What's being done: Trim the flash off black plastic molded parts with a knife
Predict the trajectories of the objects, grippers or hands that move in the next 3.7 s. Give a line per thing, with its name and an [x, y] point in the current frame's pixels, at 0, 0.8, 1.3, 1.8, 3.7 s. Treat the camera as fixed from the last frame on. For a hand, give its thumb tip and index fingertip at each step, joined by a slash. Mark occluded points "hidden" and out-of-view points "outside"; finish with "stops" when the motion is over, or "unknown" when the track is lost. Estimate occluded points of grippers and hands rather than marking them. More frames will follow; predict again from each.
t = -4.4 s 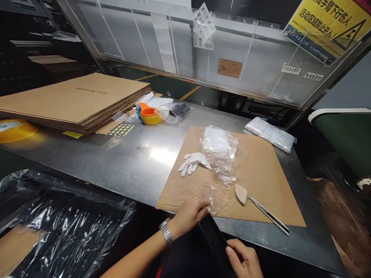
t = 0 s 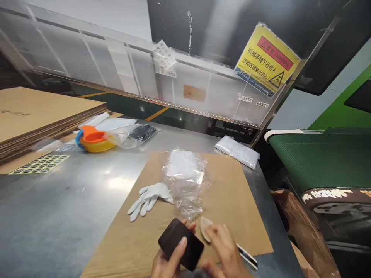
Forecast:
black plastic molded part: [181, 244] outside outside outside [130, 270]
beige wedge-shaped pad: [207, 229] hidden outside outside [180, 235]
left hand: [186, 237]/[187, 225] outside outside/[159, 258] [143, 263]/[170, 274] [141, 252]/[139, 249]
right hand: [196, 257]/[201, 227] outside outside outside [200, 231]/[204, 219]

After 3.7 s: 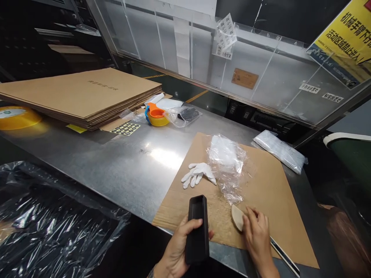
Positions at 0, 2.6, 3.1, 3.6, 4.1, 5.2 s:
black plastic molded part: [197, 229] [185, 235] [184, 236] [188, 233] [195, 235] [200, 239]
metal utility knife: [282, 254] hidden hidden outside [222, 275] [226, 276]
left hand: [204, 218]/[201, 215] [170, 227]/[193, 220] [170, 231]/[189, 219] [171, 229]/[193, 220] [185, 220]/[204, 222] [189, 218]/[208, 227]

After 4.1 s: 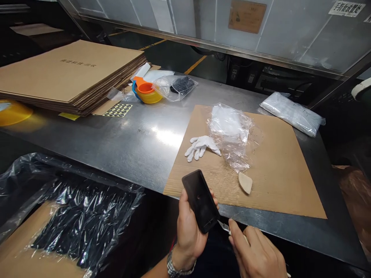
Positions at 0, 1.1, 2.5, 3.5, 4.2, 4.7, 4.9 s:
black plastic molded part: [201, 201] [206, 204] [231, 212] [226, 211] [231, 205] [231, 180] [231, 178]
metal utility knife: [231, 231] [235, 232] [297, 194] stops
left hand: [189, 188]/[208, 190] [192, 186]/[214, 193] [228, 194]/[241, 206] [218, 191]/[233, 203] [227, 189]/[237, 199] [229, 176]/[226, 167] [228, 177]/[225, 165]
right hand: [235, 238]/[230, 222] [238, 235]/[234, 228] [233, 233]/[229, 219] [232, 234]/[230, 205] [236, 182]/[237, 192] [233, 150]/[234, 149] [235, 145]/[237, 147]

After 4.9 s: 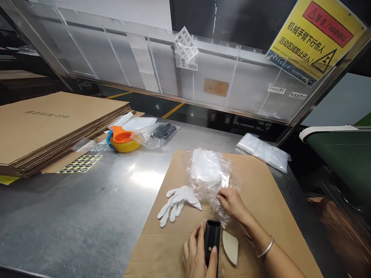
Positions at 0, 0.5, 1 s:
black plastic molded part: [212, 247] [210, 259] [210, 259]
small clear plastic bag: [219, 205] [218, 205] [213, 219]
left hand: [209, 245]/[205, 225] [220, 203]/[219, 209] [204, 224]/[209, 220]
right hand: [215, 197]/[217, 198] [217, 206]/[222, 212] [214, 229]/[216, 232]

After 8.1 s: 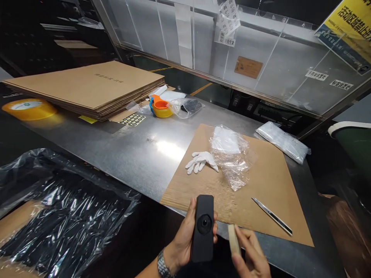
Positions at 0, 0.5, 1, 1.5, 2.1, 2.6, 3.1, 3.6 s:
black plastic molded part: [203, 229] [208, 252] [214, 235] [206, 227] [210, 234] [217, 245] [219, 244] [221, 245]
beige wedge-shaped pad: [234, 242] [222, 219] [209, 258] [228, 225] [244, 197] stops
left hand: [200, 200]/[216, 200] [208, 213]/[227, 246] [211, 206]/[223, 206] [205, 200]/[215, 212] [218, 226]/[216, 219] [220, 254]/[228, 233] [223, 256]/[230, 238] [222, 256]/[230, 242]
right hand: [234, 248]/[234, 223] [227, 232]/[221, 211] [207, 272]/[203, 245] unknown

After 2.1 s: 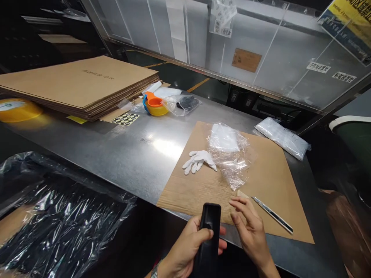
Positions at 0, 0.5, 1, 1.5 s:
black plastic molded part: [208, 239] [215, 252] [218, 250] [220, 251]
left hand: [217, 230]/[215, 222] [219, 262]/[227, 237] [222, 263]/[230, 242] [222, 263]/[229, 247]
right hand: [234, 212]/[230, 203] [231, 236]/[224, 230] [234, 236]/[228, 230] [235, 237]/[231, 234]

